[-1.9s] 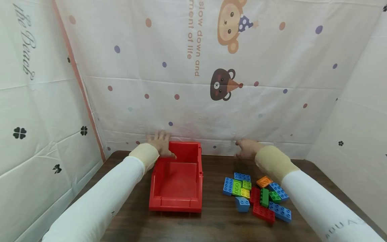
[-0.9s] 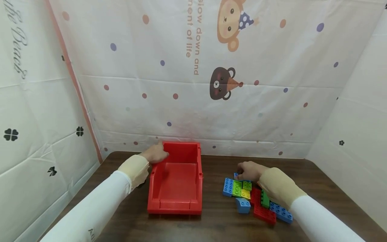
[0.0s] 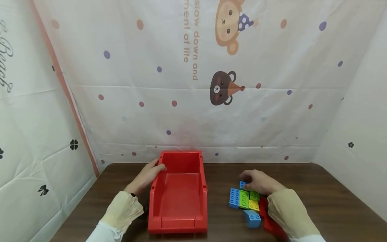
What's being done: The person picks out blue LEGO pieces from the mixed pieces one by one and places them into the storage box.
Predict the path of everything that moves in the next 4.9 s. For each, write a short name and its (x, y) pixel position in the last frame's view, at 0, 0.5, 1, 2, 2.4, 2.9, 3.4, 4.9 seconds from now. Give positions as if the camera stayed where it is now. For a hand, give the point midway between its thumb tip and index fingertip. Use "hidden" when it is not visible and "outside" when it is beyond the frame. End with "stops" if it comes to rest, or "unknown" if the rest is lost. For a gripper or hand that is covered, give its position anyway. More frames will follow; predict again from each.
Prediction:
blue 2x4 LEGO brick: (244, 185) (245, 183) (244, 182) (243, 170) (241, 164) (237, 163) (231, 158) (216, 153)
right hand: (244, 186) (245, 186) (247, 185) (242, 170) (239, 164) (234, 163) (227, 159) (213, 155)

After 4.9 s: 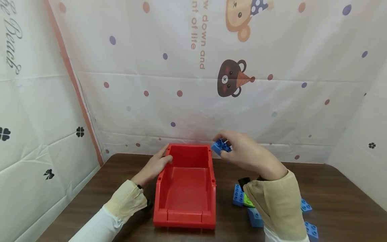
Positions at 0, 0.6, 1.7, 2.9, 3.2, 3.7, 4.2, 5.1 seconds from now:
blue 2x4 LEGO brick: (221, 147) (211, 151) (198, 160) (187, 174) (184, 177) (180, 181) (177, 185) (174, 193)
right hand: (218, 149) (208, 153) (194, 165) (184, 182) (182, 184) (179, 190) (176, 194) (173, 202)

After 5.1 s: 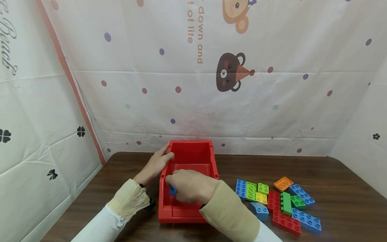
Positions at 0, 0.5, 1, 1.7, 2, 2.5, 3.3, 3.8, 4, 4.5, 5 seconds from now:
blue 2x4 LEGO brick: (174, 191) (174, 194) (173, 196) (174, 198) (174, 199) stops
right hand: (174, 199) (174, 201) (175, 204) (176, 206) stops

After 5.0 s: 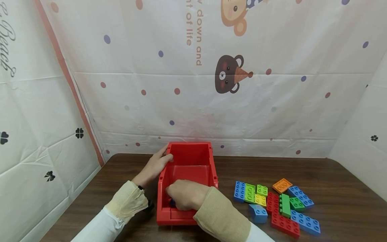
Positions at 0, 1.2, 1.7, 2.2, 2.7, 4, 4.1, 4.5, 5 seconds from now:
right hand: (176, 209) (176, 210) (175, 207) (174, 204) (170, 205) (171, 207) (171, 207) (174, 201) (184, 190)

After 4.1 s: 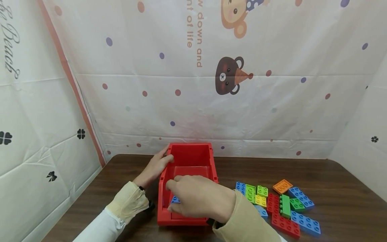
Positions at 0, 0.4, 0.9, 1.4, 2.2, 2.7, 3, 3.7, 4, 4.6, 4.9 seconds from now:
right hand: (171, 207) (175, 201) (185, 190) (190, 187) (209, 179) (212, 176) (214, 176) (218, 178) (219, 178) stops

